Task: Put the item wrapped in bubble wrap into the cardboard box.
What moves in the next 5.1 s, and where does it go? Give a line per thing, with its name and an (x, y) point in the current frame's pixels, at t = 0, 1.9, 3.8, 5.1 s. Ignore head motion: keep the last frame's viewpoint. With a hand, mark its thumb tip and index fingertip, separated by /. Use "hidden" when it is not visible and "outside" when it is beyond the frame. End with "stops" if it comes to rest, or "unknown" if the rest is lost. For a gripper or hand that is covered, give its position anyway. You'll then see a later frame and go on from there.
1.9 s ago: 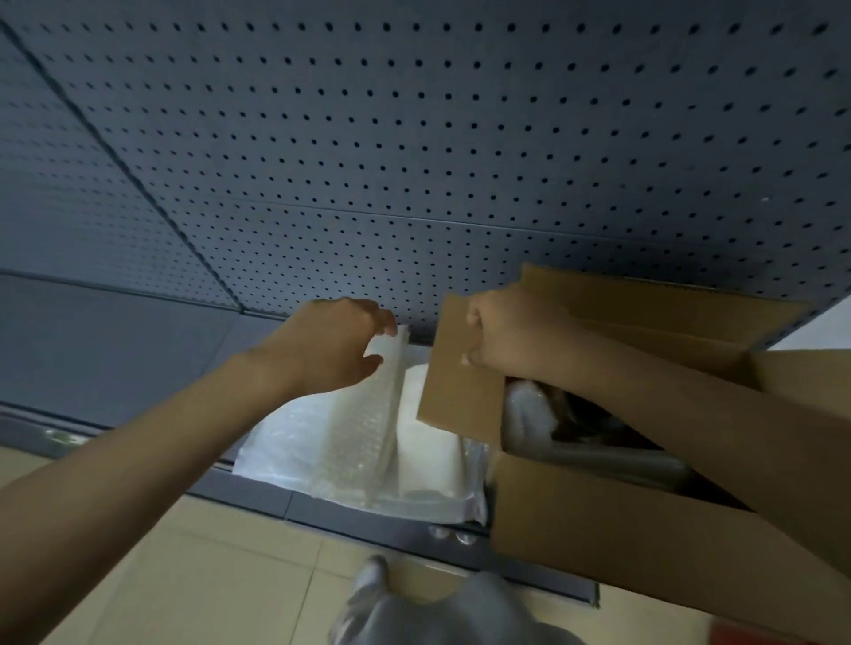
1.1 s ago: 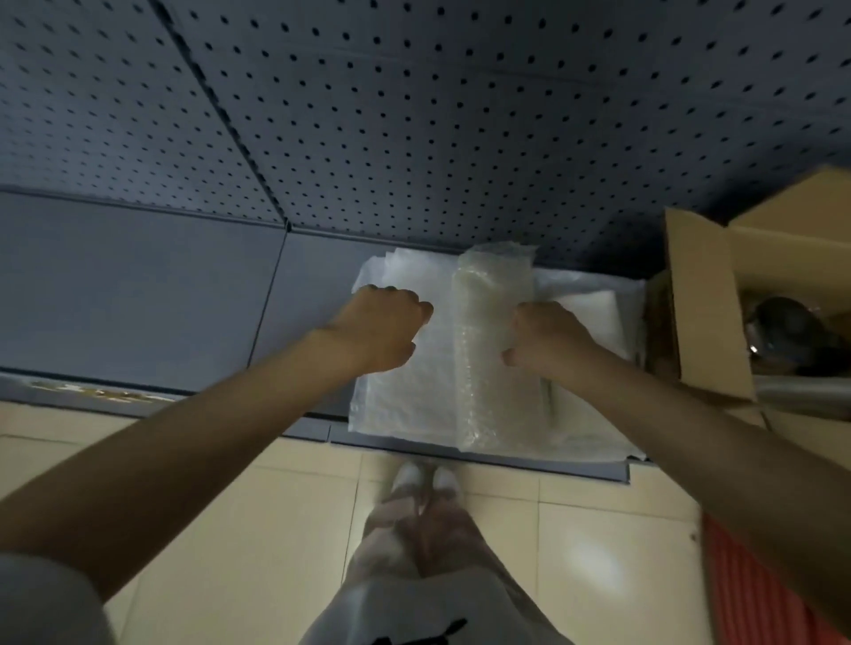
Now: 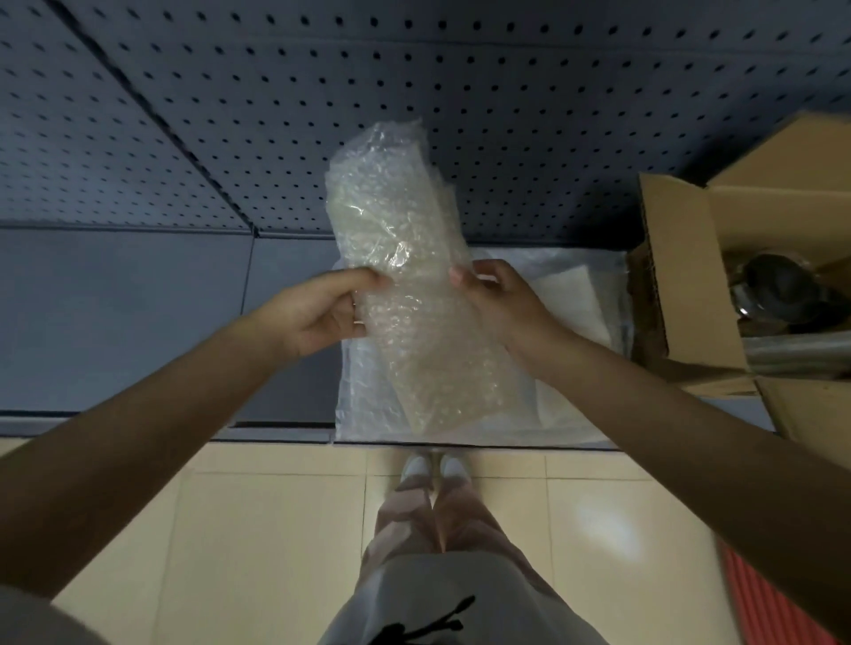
folded yellowish bubble wrap: (415, 286) hidden outside (850, 230)
right hand: (448, 264)/(460, 267) outside outside outside

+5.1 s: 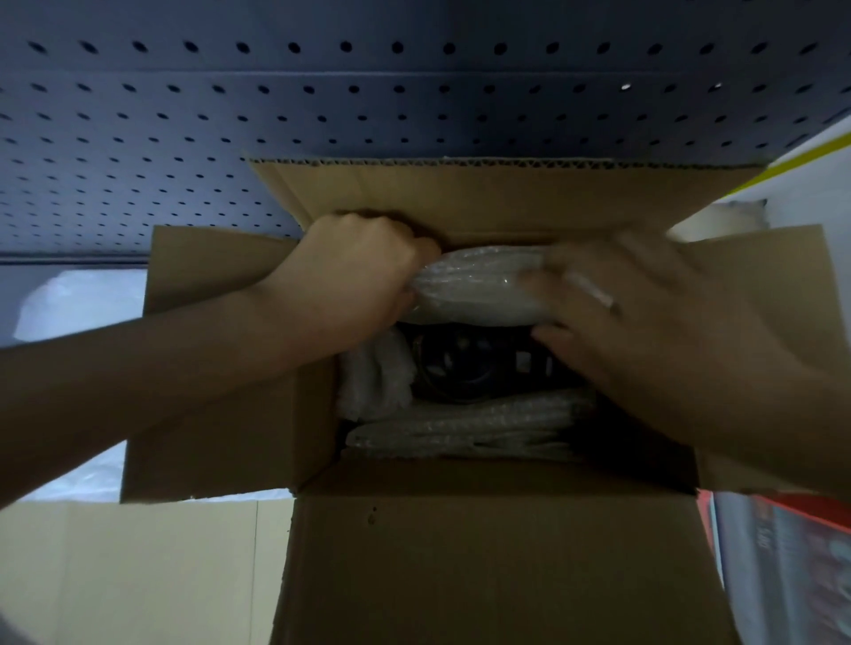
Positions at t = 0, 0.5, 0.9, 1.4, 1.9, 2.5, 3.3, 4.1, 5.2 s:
folded yellowish bubble wrap: (485, 285) (488, 300) (473, 301) (467, 294) (472, 294) (504, 297) (480, 297) (464, 300) (473, 322)
left hand: (414, 277)/(420, 261) (419, 297)/(446, 255) (417, 287)/(428, 272) (429, 292)/(432, 273) (440, 302)/(437, 276) (444, 291)/(443, 262) (437, 312)/(435, 279) (407, 273)/(417, 278) unknown
right hand: (556, 320)/(539, 267) (553, 285)/(506, 255) (535, 284)/(509, 270) (498, 286)/(489, 259) (507, 285)/(499, 270) (521, 368)/(522, 341) (517, 401)/(510, 351) (521, 286)/(502, 282) (466, 331)/(454, 289)

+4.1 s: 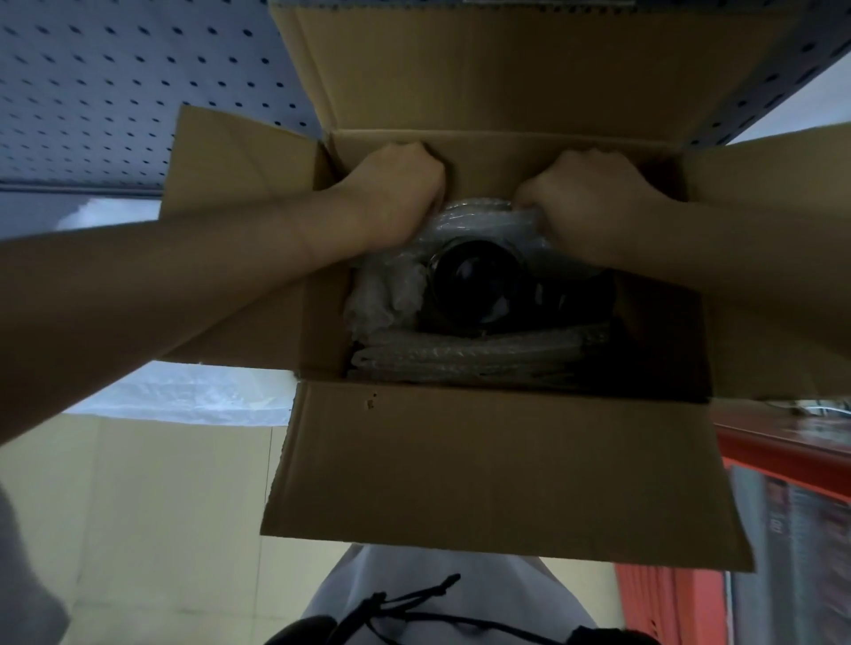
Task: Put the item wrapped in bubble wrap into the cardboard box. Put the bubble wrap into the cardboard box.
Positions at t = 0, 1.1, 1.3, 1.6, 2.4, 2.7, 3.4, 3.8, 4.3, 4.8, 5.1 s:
folded yellowish bubble wrap: (479, 223) (454, 245) stops
small folded cream-white wrap: hidden (251, 350) (251, 350) (251, 350) (266, 295) (255, 285) outside outside outside outside outside
right hand: (537, 211)/(519, 210) (477, 227)/(468, 187) (340, 238)/(358, 218) (84, 233)/(103, 223) (243, 381)/(243, 317) (225, 346)/(248, 310) (7, 289)/outside outside outside outside outside

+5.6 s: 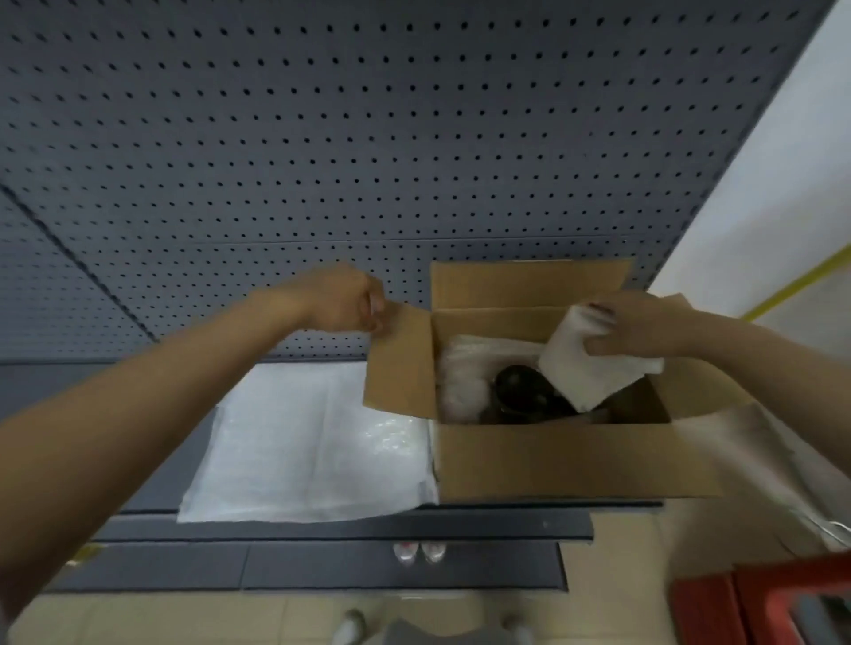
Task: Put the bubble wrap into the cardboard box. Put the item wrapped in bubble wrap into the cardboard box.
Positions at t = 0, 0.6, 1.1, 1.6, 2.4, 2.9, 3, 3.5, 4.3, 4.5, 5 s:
small folded cream-white wrap: (592, 359) (586, 374) (578, 371) (585, 385) (577, 369) (575, 387) (573, 386) (587, 378) stops
small clear bubble wrap piece: (396, 436) (396, 436) (396, 436) (396, 436) (396, 436) (396, 436) (396, 436) (396, 436) (396, 436) (396, 436) (382, 389)
left hand: (379, 321)/(383, 312) (447, 345)/(420, 315) (442, 349)/(423, 312) (445, 354)/(435, 308) (450, 358)/(429, 316) (459, 356)/(433, 314) (459, 356)/(432, 313) (446, 344)/(424, 311) (224, 390)/(230, 357) (214, 410)/(225, 383) (221, 412)/(233, 388)
right hand: (577, 346)/(574, 301) (584, 373)/(559, 335) (577, 361)/(578, 360) (568, 385)/(565, 375) (576, 382)/(554, 363) (578, 379)/(576, 378) (577, 372)/(575, 372) (561, 333)/(551, 337) (309, 394)/(310, 378) (345, 443)/(375, 388) (390, 432)/(380, 390)

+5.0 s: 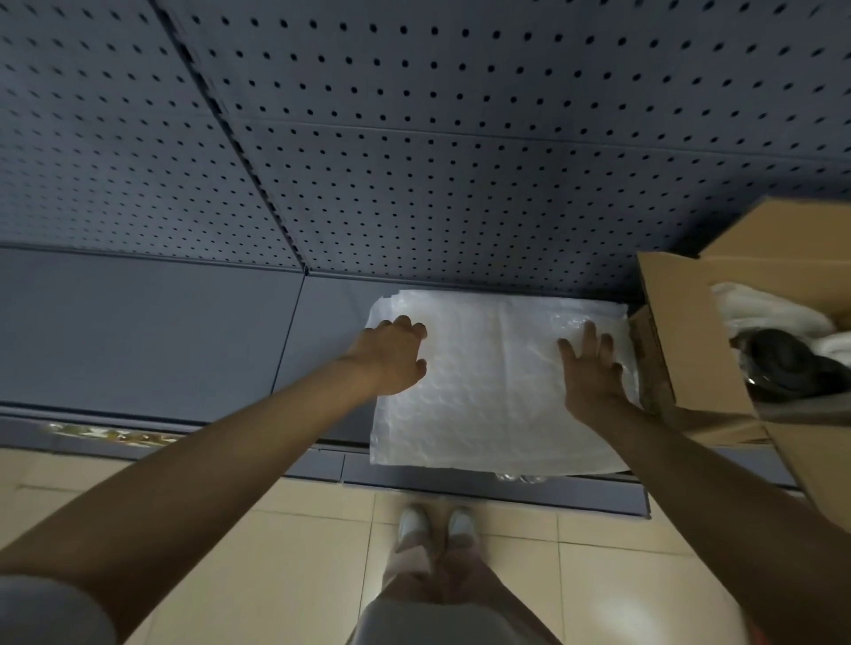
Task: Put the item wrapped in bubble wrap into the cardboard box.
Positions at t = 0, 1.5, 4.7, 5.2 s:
small clear bubble wrap piece: (585, 339) outside hidden outside
left hand: (425, 355)/(422, 324) (769, 288)/(732, 274) (733, 331)/(704, 271) (718, 327)/(705, 268)
right hand: (581, 386)/(565, 336) outside unknown

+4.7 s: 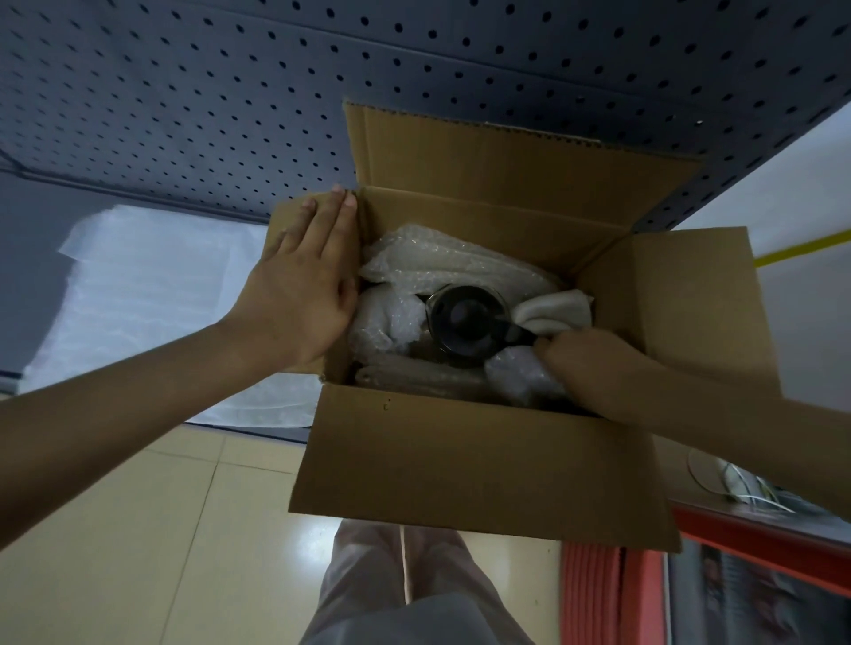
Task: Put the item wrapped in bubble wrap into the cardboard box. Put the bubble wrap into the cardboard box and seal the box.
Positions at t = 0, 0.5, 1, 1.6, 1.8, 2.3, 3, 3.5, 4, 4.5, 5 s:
large white bubble wrap sheet: (166, 306) (166, 306) (166, 306) (166, 306) (166, 306) (166, 306) (125, 291) (128, 287) (91, 287) (30, 255) (28, 250)
left hand: (354, 273)/(345, 198) (356, 269)/(346, 195) (355, 266)/(346, 192) (264, 280)/(262, 231) (152, 259)/(154, 208) (57, 296)/(78, 269) (44, 294)/(58, 259) (13, 265)/(10, 242) outside/(12, 233) (14, 176)/(76, 207) outside/(16, 225)

